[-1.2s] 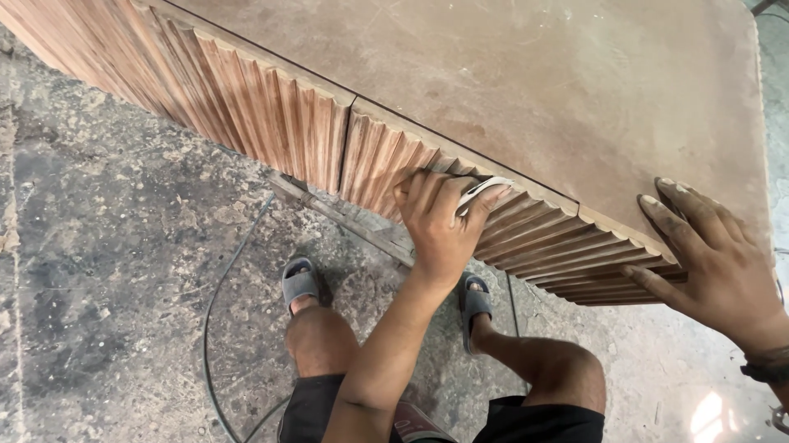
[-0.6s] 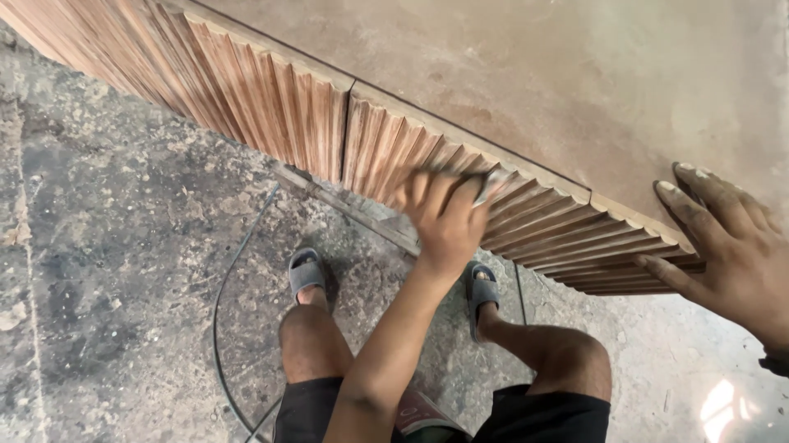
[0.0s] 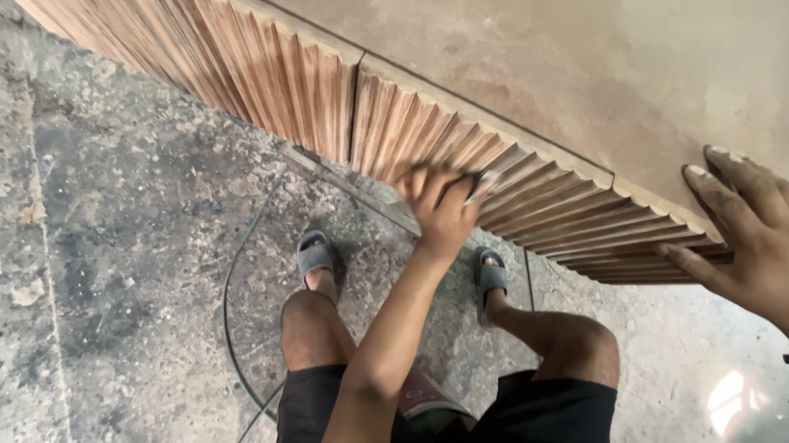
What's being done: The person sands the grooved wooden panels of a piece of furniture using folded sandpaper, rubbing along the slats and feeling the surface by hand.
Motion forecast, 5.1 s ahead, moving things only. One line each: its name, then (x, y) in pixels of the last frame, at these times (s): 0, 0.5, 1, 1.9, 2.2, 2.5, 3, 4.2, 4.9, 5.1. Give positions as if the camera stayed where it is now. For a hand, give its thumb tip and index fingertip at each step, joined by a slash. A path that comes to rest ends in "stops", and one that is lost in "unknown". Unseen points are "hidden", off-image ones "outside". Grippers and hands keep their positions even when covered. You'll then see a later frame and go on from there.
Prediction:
folded white sandpaper: (482, 185) (450, 207) (449, 215) (454, 202) (444, 211) (471, 192) (459, 198) (518, 153) (377, 191) (377, 187)
left hand: (488, 185)/(472, 184) (462, 199)/(451, 203) (457, 199)/(448, 206) (460, 198)/(448, 203) (453, 202)/(438, 207) (467, 195)/(454, 202) (465, 197)/(449, 208) (521, 164)/(495, 170) (379, 187)/(373, 183) (387, 179)/(379, 174)

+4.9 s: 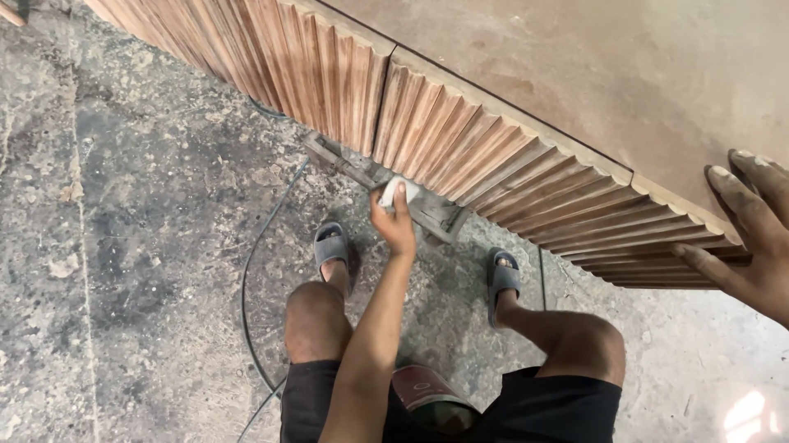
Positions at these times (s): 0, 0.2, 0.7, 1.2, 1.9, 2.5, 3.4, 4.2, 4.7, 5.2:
folded white sandpaper: (398, 192) (397, 186) (503, 181) (491, 181) (503, 257) (521, 262) (528, 266) (516, 276) (546, 258) (544, 243)
left hand: (400, 188)/(395, 185) (406, 179)/(399, 174) (517, 180)/(499, 174) (493, 178)/(479, 184) (505, 258)/(503, 239) (523, 264)/(518, 243) (579, 211)/(623, 131) (591, 160)/(567, 69) (371, 137)/(361, 77) (359, 131)/(351, 82)
right hand: (681, 247)/(723, 172) (685, 250)/(729, 173) (680, 251)/(713, 177) (691, 250)/(733, 169) (712, 248)/(751, 180) (704, 246)/(729, 217) (537, 265)/(541, 255) (530, 263)/(528, 257) (554, 248)/(555, 246) (537, 234)/(549, 240)

